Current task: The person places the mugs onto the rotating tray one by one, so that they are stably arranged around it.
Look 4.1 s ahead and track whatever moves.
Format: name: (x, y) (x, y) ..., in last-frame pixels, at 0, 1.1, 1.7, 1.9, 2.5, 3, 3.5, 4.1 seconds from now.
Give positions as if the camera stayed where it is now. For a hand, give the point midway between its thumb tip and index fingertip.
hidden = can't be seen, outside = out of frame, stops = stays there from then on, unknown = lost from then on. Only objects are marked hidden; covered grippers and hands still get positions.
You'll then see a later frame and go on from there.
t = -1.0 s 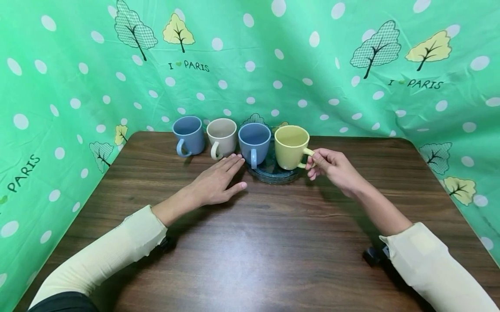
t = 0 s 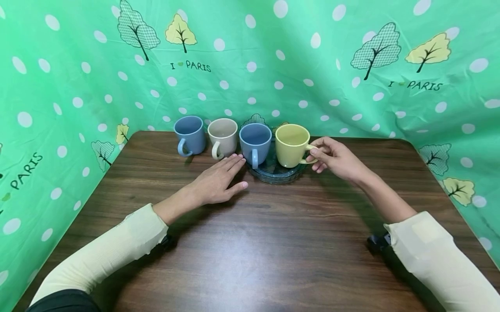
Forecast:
yellow mug: (292, 146) (288, 153) (285, 156) (283, 156) (281, 157) (277, 156) stops
right hand: (318, 151) (316, 149) (313, 152) (312, 152) (309, 153) (305, 156) (303, 158) (313, 152)

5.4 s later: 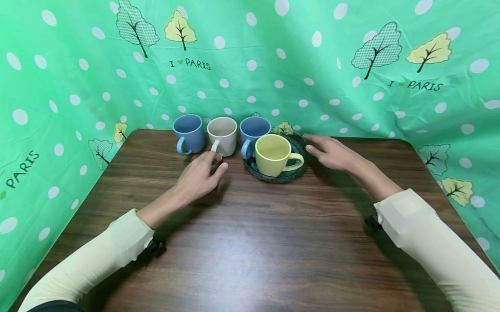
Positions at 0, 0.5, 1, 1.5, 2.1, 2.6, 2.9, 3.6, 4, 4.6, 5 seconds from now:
left hand: (230, 162) (226, 159) (223, 157) (220, 155) (223, 153) (224, 151) (223, 149) (226, 149) stops
right hand: (313, 141) (312, 139) (311, 139) (310, 139) (311, 141) (309, 138) (303, 134) (294, 130) stops

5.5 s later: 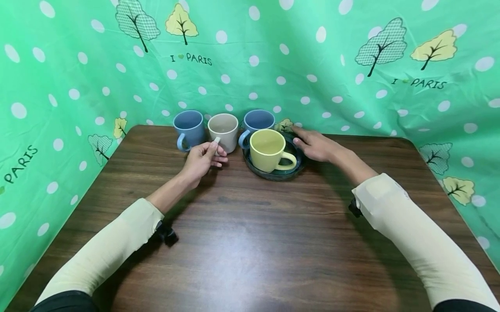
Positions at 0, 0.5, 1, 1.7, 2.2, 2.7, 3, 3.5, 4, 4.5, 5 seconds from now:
yellow mug: (267, 151) (265, 150) (264, 149) (262, 148) (261, 147) (260, 147) (260, 147) (260, 145) stops
blue mug: (259, 124) (261, 122) (262, 120) (263, 119) (264, 119) (265, 118) (265, 118) (267, 118) (269, 118) (271, 120) (273, 120)

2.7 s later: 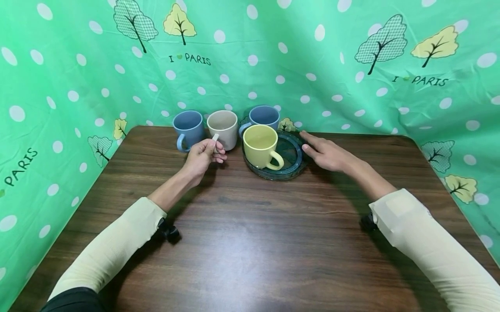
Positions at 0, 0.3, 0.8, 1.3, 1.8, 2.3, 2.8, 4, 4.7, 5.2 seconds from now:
left hand: (226, 145) (225, 144) (225, 145) (225, 145) (223, 148) (223, 149) (223, 151) (225, 156) stops

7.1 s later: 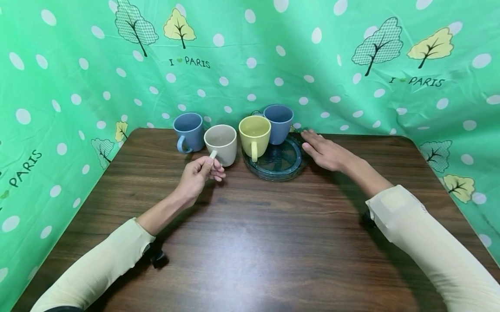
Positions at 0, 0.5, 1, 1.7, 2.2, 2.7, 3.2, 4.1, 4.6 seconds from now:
yellow mug: (255, 137) hidden hidden (256, 133) (256, 132) (256, 131) (257, 131) (258, 121) (258, 121)
beige mug: (221, 146) (222, 147) (224, 148) (227, 151) (228, 156) (233, 160) (235, 161) (247, 159) (252, 156)
blue mug: (279, 124) hidden hidden (285, 125) (285, 125) (286, 126) (287, 127) stops
left hand: (223, 163) (225, 164) (229, 166) (232, 171) (235, 176) (238, 182) (240, 185) (251, 184) (256, 180)

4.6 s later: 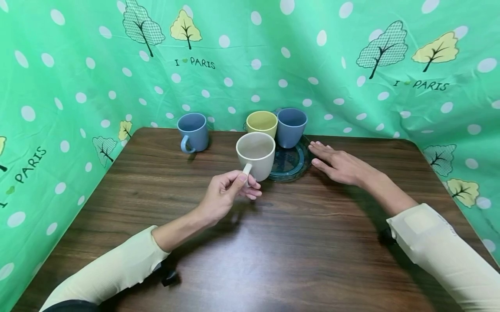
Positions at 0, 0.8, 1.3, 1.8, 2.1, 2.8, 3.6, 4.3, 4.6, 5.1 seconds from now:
yellow mug: (262, 123) (262, 123) (262, 123) (262, 123) (262, 123) (262, 123) (262, 123) (271, 119) stops
beige mug: (256, 156) (258, 148) (259, 146) (260, 144) (260, 144) (266, 146) (265, 147) (261, 146) stops
blue mug: (291, 127) (291, 127) (291, 127) (291, 127) (291, 127) (291, 127) (291, 127) (299, 132) stops
left hand: (260, 181) (264, 171) (264, 168) (267, 166) (268, 165) (274, 167) (277, 167) (275, 163) stops

